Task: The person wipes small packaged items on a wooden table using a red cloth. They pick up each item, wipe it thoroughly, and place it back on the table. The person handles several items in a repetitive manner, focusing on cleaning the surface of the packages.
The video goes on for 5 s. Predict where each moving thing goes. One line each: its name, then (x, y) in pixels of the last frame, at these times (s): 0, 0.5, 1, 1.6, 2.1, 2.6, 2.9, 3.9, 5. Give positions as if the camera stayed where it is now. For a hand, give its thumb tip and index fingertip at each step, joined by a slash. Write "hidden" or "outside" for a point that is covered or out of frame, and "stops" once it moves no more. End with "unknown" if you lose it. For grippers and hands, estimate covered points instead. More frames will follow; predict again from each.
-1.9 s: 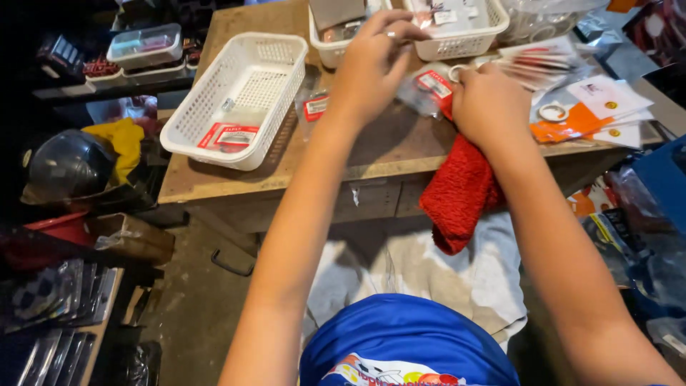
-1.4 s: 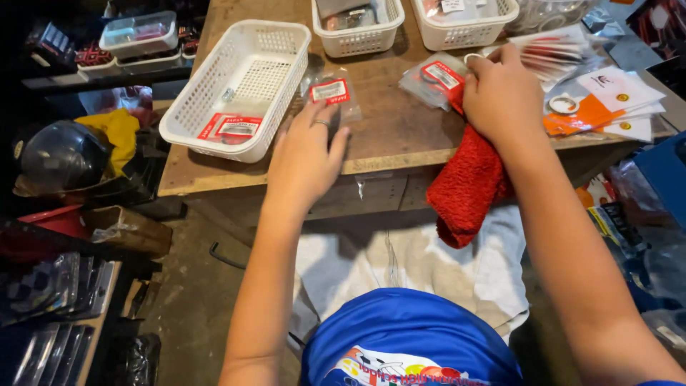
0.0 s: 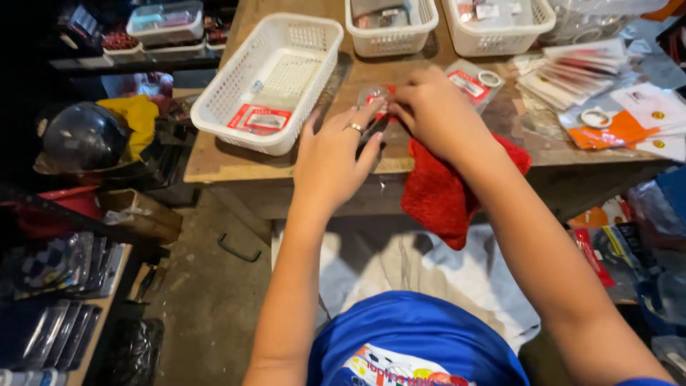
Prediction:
red cloth: (445, 193) (452, 206) (435, 202) (431, 209) (426, 210) (432, 213) (424, 213) (433, 196) (430, 195)
clear packet with red label: (375, 104) (394, 107) (392, 121) (390, 106) (388, 107) (387, 108) (394, 118) (400, 139) (403, 137)
left hand: (376, 140)/(378, 98) (381, 122)/(386, 73) (373, 126)/(381, 72) (375, 118)/(376, 70) (368, 132)/(376, 71) (368, 128)/(372, 71) (373, 136)/(384, 73) (374, 133)/(362, 67) (389, 139)/(381, 87)
right hand: (395, 110)/(398, 104) (407, 141)/(397, 116) (400, 113)/(398, 100) (406, 142)/(382, 129) (406, 126)/(382, 104) (425, 155)/(386, 132) (435, 165)/(407, 136) (436, 124)/(404, 94) (434, 105)/(426, 99)

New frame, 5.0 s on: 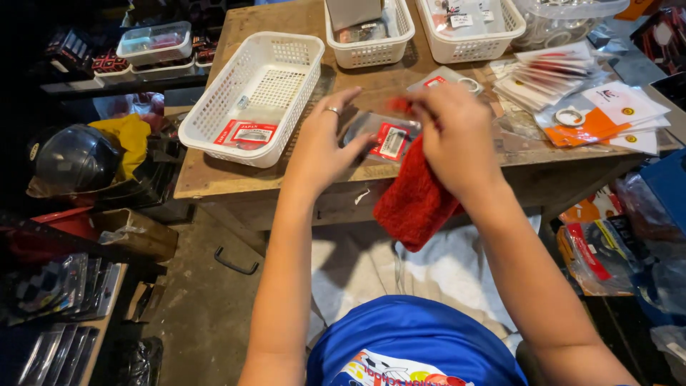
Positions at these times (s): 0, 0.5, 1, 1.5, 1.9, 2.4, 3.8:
red cloth: (416, 195) (419, 207) (420, 203) (431, 196) (449, 208) (456, 210) (448, 220)
left hand: (373, 142)/(362, 91) (370, 140)/(371, 98) (394, 143)/(376, 91) (389, 148)/(373, 114) (378, 150)/(335, 75) (381, 157)/(370, 109) (382, 149)/(373, 105)
right hand: (414, 106)/(406, 101) (381, 161)/(386, 124) (404, 124)/(397, 110) (399, 139)/(397, 125) (402, 111)/(397, 92) (424, 153)/(398, 141) (409, 134)/(407, 130)

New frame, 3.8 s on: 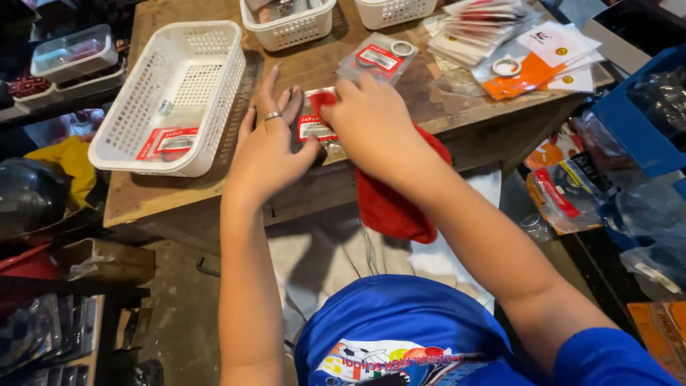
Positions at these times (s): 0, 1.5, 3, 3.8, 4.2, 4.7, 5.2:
red cloth: (394, 199) (377, 182) (370, 185) (374, 189) (389, 213) (372, 204) (360, 194)
left hand: (315, 140)/(298, 96) (312, 143)/(267, 72) (312, 146)/(281, 80) (313, 144)/(279, 76) (312, 144)/(279, 77) (309, 147)/(275, 80) (310, 148)/(278, 83)
right hand: (338, 120)/(336, 116) (335, 116)/(311, 109) (330, 103)/(326, 93) (336, 105)/(332, 96) (354, 133)/(350, 124) (338, 127)/(336, 115) (327, 112)/(323, 105)

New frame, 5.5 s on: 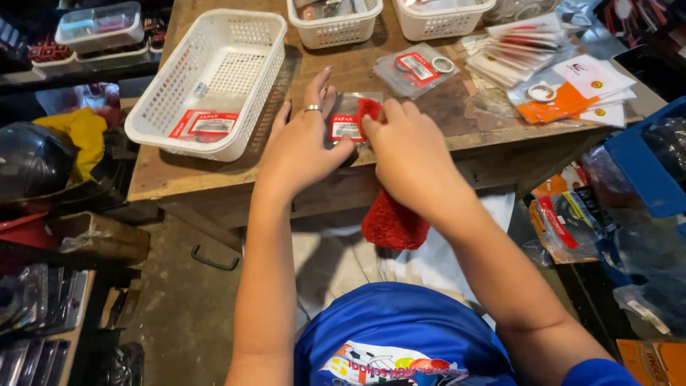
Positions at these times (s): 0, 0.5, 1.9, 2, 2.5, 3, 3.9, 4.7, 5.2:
red cloth: (394, 214) (395, 200) (409, 193) (413, 192) (414, 176) (393, 196) (398, 205) stops
clear packet with red label: (349, 124) (343, 126) (342, 123) (338, 120) (331, 120) (327, 127) (328, 119) (331, 115) (336, 114)
left hand: (349, 143)/(322, 70) (344, 141)/(322, 71) (319, 122)/(312, 74) (315, 115)/(322, 82) (329, 111)/(336, 94) (327, 116)/(319, 79) (302, 117)/(274, 52) (325, 134)/(327, 82) (324, 133)/(321, 90)
right hand: (382, 145)/(374, 126) (365, 128)/(358, 106) (381, 130)/(366, 111) (388, 130)/(366, 110) (417, 92)/(402, 79) (342, 127)/(336, 113) (372, 154)/(350, 137) (368, 141)/(352, 131) (383, 144)/(359, 128)

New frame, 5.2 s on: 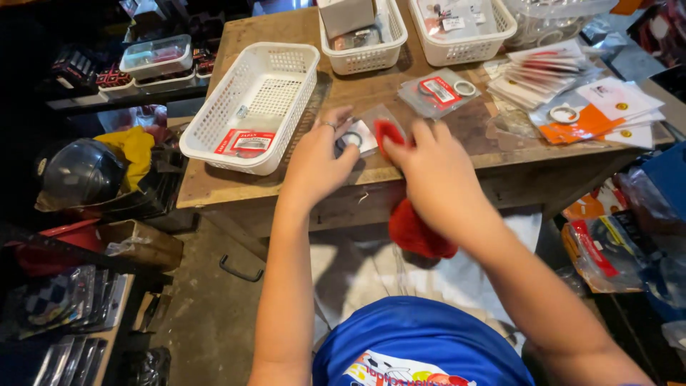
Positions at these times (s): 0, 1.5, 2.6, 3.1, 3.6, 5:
red cloth: (418, 223) (477, 187) (465, 171) (464, 172) (462, 171) (459, 179)
clear packet with red label: (364, 134) (446, 82) (441, 92) (438, 90) (420, 97) (420, 97)
clear packet with red label: (248, 140) (248, 140) (248, 140) (248, 140) (248, 140) (368, 143)
white ring: (464, 88) (471, 97) (469, 56) (459, 63) (449, 88) (449, 88)
left hand: (352, 152)/(351, 112) (430, 63)/(422, 48) (415, 72)/(412, 53) (411, 75)/(409, 72) (392, 41)/(398, 26) (354, 161)/(375, 88)
right hand: (409, 163)/(386, 148) (478, 106)/(482, 102) (473, 69)/(476, 66) (467, 75)/(469, 71) (461, 80)/(471, 55) (461, 89)/(468, 71)

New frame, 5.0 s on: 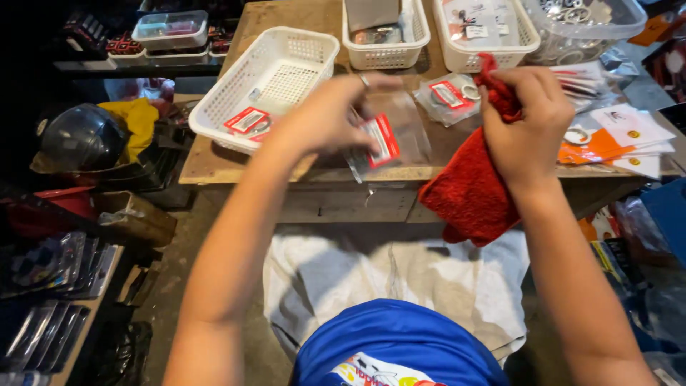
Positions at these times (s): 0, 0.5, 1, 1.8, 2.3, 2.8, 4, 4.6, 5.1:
red cloth: (472, 184) (440, 175) (419, 201) (423, 225) (407, 223) (421, 217) (405, 212) (424, 227) (419, 230)
clear packet with red label: (384, 137) (395, 139) (385, 149) (386, 137) (388, 137) (388, 139) (393, 138) stops
left hand: (367, 155)/(398, 82) (382, 153)/(400, 109) (378, 140)/(379, 133) (373, 138)/(375, 97) (373, 142)/(378, 102) (371, 142)/(377, 105) (388, 150)/(394, 133) stops
right hand: (485, 93)/(495, 76) (458, 87)/(446, 59) (385, 137)/(392, 123) (406, 170)/(396, 155) (410, 178)/(389, 158) (434, 159)/(408, 140) (407, 151)/(410, 137) (421, 153)/(423, 146) (421, 165)/(422, 156)

